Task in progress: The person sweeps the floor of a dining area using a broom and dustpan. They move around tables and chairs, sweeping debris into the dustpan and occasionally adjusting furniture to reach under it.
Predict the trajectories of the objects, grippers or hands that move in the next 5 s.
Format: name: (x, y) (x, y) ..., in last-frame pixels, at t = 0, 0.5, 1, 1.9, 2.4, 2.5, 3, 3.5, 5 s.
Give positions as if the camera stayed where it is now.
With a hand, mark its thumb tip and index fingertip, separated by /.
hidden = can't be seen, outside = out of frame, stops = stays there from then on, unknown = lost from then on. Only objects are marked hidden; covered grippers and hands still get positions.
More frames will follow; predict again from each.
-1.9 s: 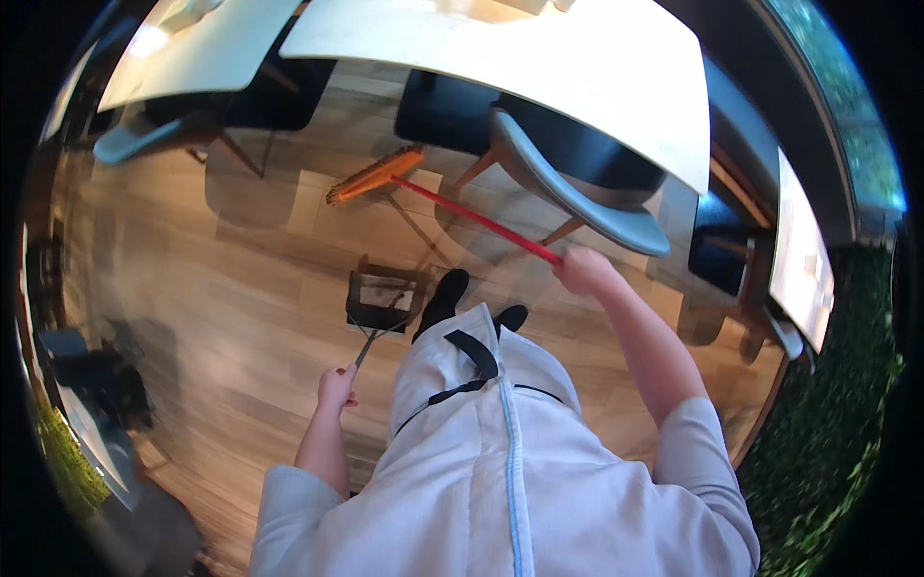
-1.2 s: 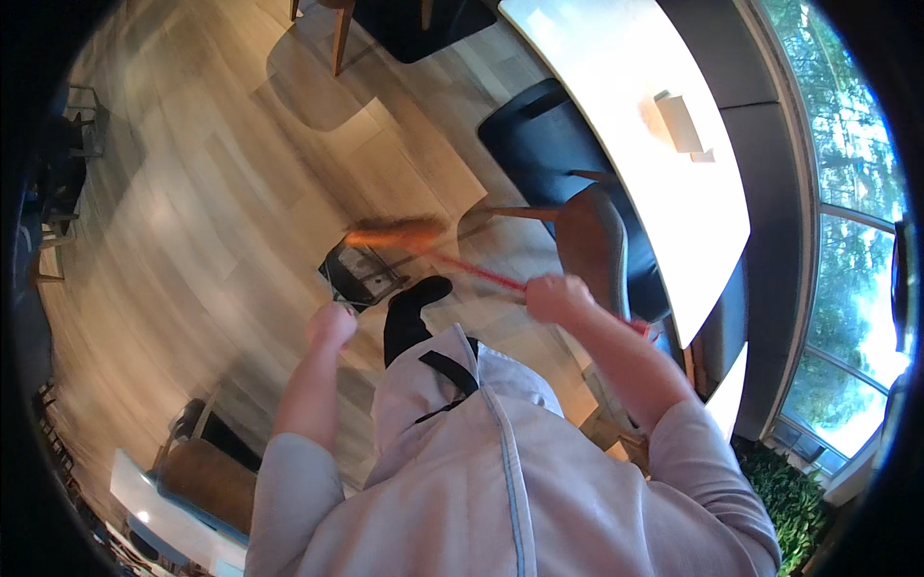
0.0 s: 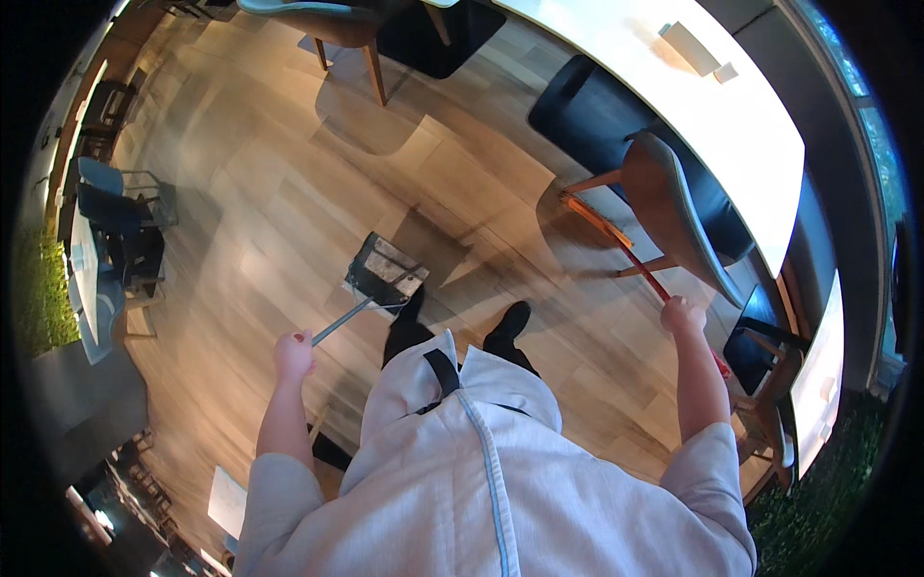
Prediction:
orange broom with red handle: (635, 261) (527, 262) (357, 278) (319, 319) (475, 340) (518, 363) (619, 478) (596, 523) (721, 514)
long-handled metal dustpan: (383, 278) (355, 264) (320, 266) (299, 300) (332, 314) (335, 317) (449, 340) (627, 370) (733, 467)
left hand: (307, 331)/(307, 345) (310, 291)/(306, 301) (302, 278)/(299, 284) (282, 333)/(285, 345) (277, 320)/(278, 336) (283, 310)/(285, 325) (448, 317)/(433, 326) (616, 345)/(600, 348) (751, 449)/(749, 452)
right hand: (671, 309)/(673, 308) (553, 302)/(559, 304) (403, 310)/(418, 312) (369, 331)/(379, 331) (504, 411)/(510, 415) (532, 433)/(532, 442) (585, 502)/(581, 508) (578, 546)/(575, 553) (696, 541)/(692, 542)

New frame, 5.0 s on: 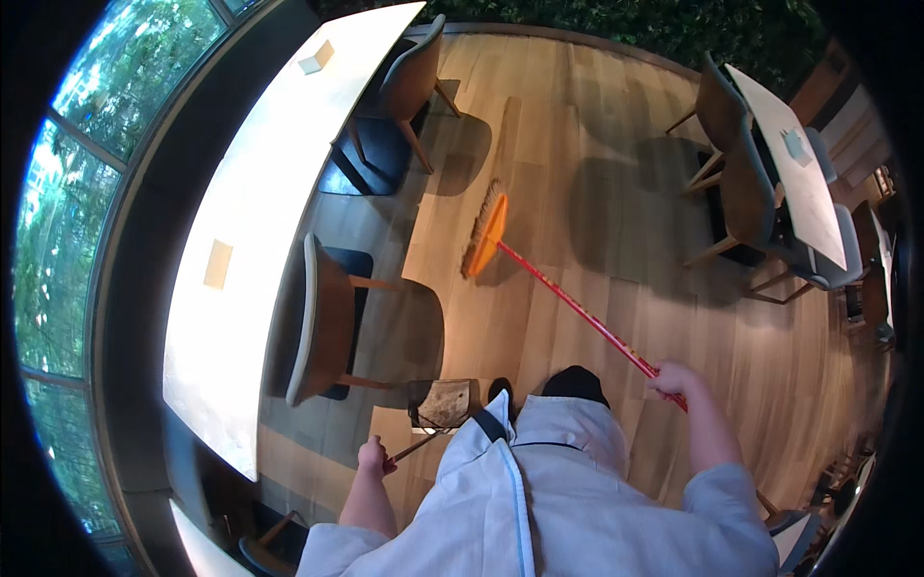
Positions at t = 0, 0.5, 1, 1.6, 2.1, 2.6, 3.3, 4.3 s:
orange broom with red handle: (566, 299) (544, 187) (398, 169) (365, 197) (408, 161) (486, 170) (414, 148) (498, 142)
long-handled metal dustpan: (439, 410) (438, 264) (417, 216) (414, 233) (434, 222) (461, 243) (463, 257) (473, 246)
left hand: (377, 438)/(381, 449) (385, 346)/(392, 356) (407, 293)/(416, 298) (481, 264)/(491, 253) (484, 284)/(496, 273) (498, 287)/(511, 291) (479, 257)/(497, 262) (477, 267)/(492, 276)
right hand: (647, 380)/(651, 382) (621, 204)/(631, 213) (457, 143)/(471, 147) (377, 183)/(383, 185) (462, 117)/(473, 116) (547, 115)/(559, 110) (428, 109)/(428, 110) (542, 78)/(544, 79)

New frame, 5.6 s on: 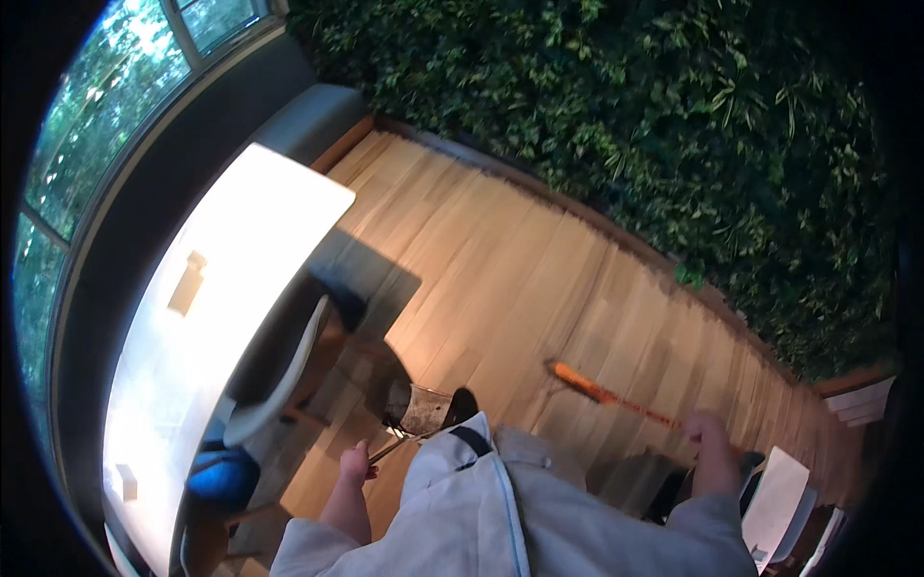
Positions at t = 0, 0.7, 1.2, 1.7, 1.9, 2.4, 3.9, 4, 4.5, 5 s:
orange broom with red handle: (638, 410) (636, 246) (446, 116) (350, 101) (312, 110) (247, 151) (173, 344) (174, 338) (169, 273) (150, 298)
long-handled metal dustpan: (414, 413) (441, 206) (385, 179) (355, 173) (329, 153) (278, 149) hidden hidden hidden hidden
left hand: (370, 437)/(374, 448) (396, 252)/(397, 268) (377, 212)/(387, 221) (356, 201)/(360, 214) (333, 168)/(333, 182) (245, 182)/(247, 186) (158, 276)/(151, 299) (159, 276)/(152, 299) (164, 293)/(149, 308) (165, 289)/(151, 306)
right hand: (688, 439)/(696, 442) (657, 237)/(661, 239) (509, 106)/(513, 108) (397, 70)/(402, 69) (352, 78)/(355, 78) (268, 106)/(274, 104) (180, 313)/(186, 309) (182, 293)/(189, 288) (169, 224)/(177, 217) (144, 265)/(147, 268)

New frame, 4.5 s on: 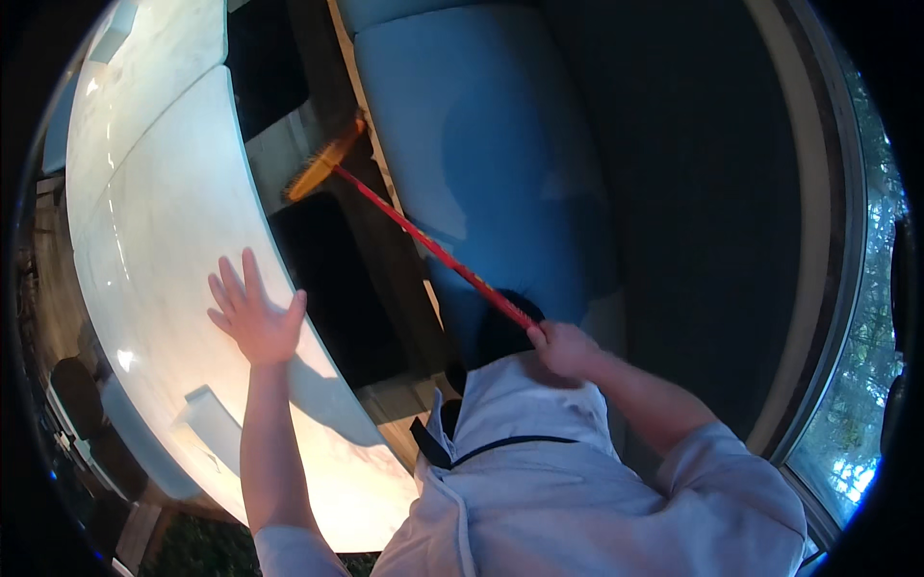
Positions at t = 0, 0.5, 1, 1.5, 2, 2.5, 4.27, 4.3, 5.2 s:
orange broom with red handle: (419, 235) (376, 147) (394, 140) (374, 195) (475, 391) (402, 344) (444, 370) (449, 375) (433, 386)
left hand: (293, 292)/(247, 250) (299, 301)/(253, 258) (294, 290)/(255, 258) (396, 461)/(372, 444) (394, 450)/(364, 440) (388, 452)/(359, 442) (414, 481)/(388, 472) (414, 481)/(387, 472) (404, 474)/(387, 468)
right hand: (529, 321)/(539, 334) (500, 150)/(502, 141) (539, 105)/(584, 132) (436, 258)/(441, 264) (539, 470)/(541, 468) (439, 390)/(438, 402) (485, 427)/(483, 428) (493, 440)/(492, 440) (449, 427)/(442, 433)

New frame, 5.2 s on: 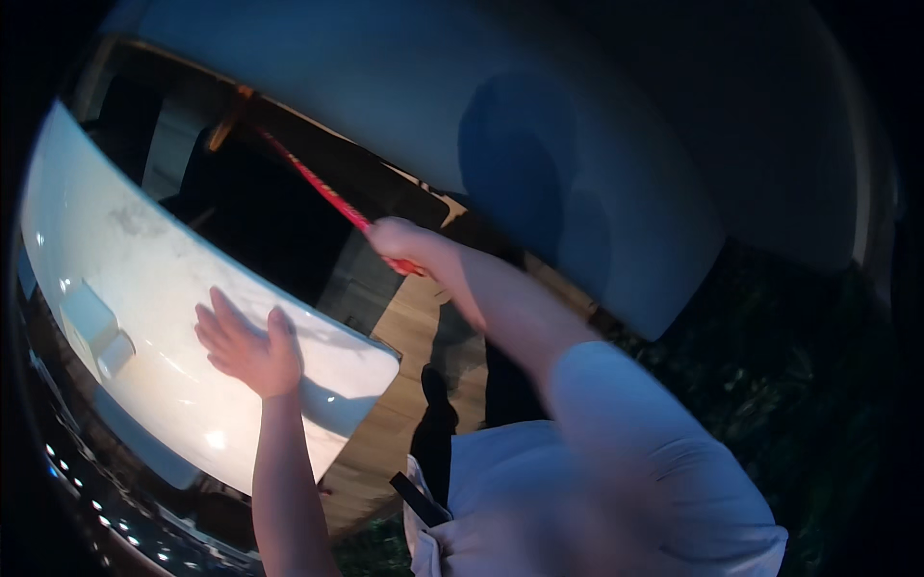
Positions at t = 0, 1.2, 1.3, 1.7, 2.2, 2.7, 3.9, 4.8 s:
orange broom with red handle: (310, 177) (492, 405) (475, 383) (547, 410) (565, 468) (623, 430) (509, 442) (556, 436)
long-handled metal dustpan: hidden (380, 449) (380, 438) (377, 422) (400, 433) (419, 426) (349, 439) (356, 469)
left hand: (275, 309)/(217, 290) (343, 496)/(329, 482) (342, 492)/(323, 475) (333, 467)/(334, 459) (354, 450)/(354, 451) (400, 446)/(397, 441) (353, 461)/(348, 459) (334, 521)/(345, 524)
right hand: (380, 235)/(384, 254) (542, 468)/(542, 462) (523, 440)/(528, 435) (580, 479)/(585, 477) (565, 530)/(563, 529) (626, 457)/(629, 450) (537, 466)/(545, 458) (614, 465)/(626, 455)

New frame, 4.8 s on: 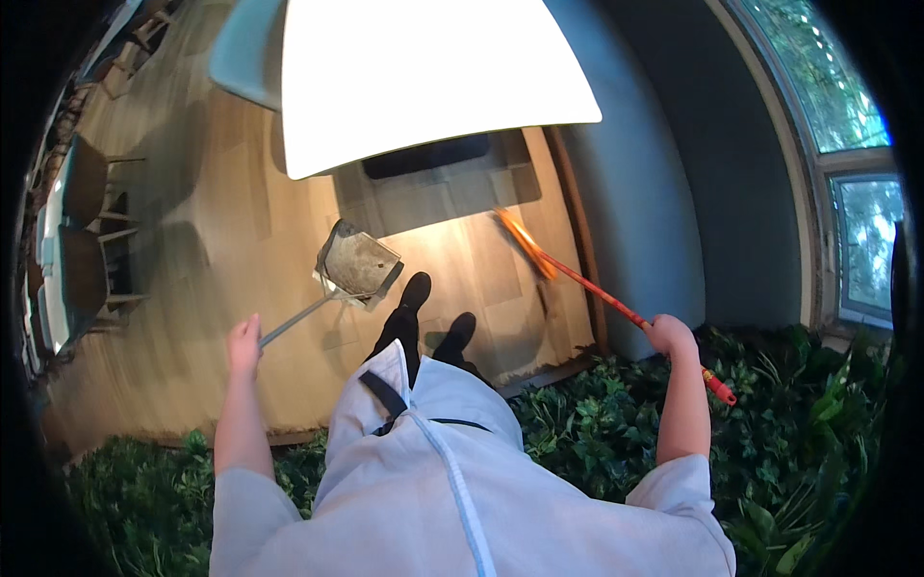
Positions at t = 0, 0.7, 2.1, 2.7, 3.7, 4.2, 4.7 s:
orange broom with red handle: (599, 291) (512, 318) (185, 189) (118, 143) (138, 94) (120, 70) (127, 35)
long-handled metal dustpan: (357, 268) (224, 360) (125, 200) (123, 188) (86, 126) (102, 79) (89, 91)
left hand: (255, 318)/(258, 336) (199, 410)/(207, 420) (120, 217)/(123, 222) (110, 205)/(112, 211) (71, 155)/(70, 157) (74, 118)/(74, 118) (71, 116)/(72, 117)
right hand: (645, 330)/(650, 335) (535, 338)/(543, 339) (174, 208)/(187, 209) (111, 172)/(115, 175) (151, 88)/(156, 92) (133, 61)/(133, 62) (137, 19)/(139, 16)

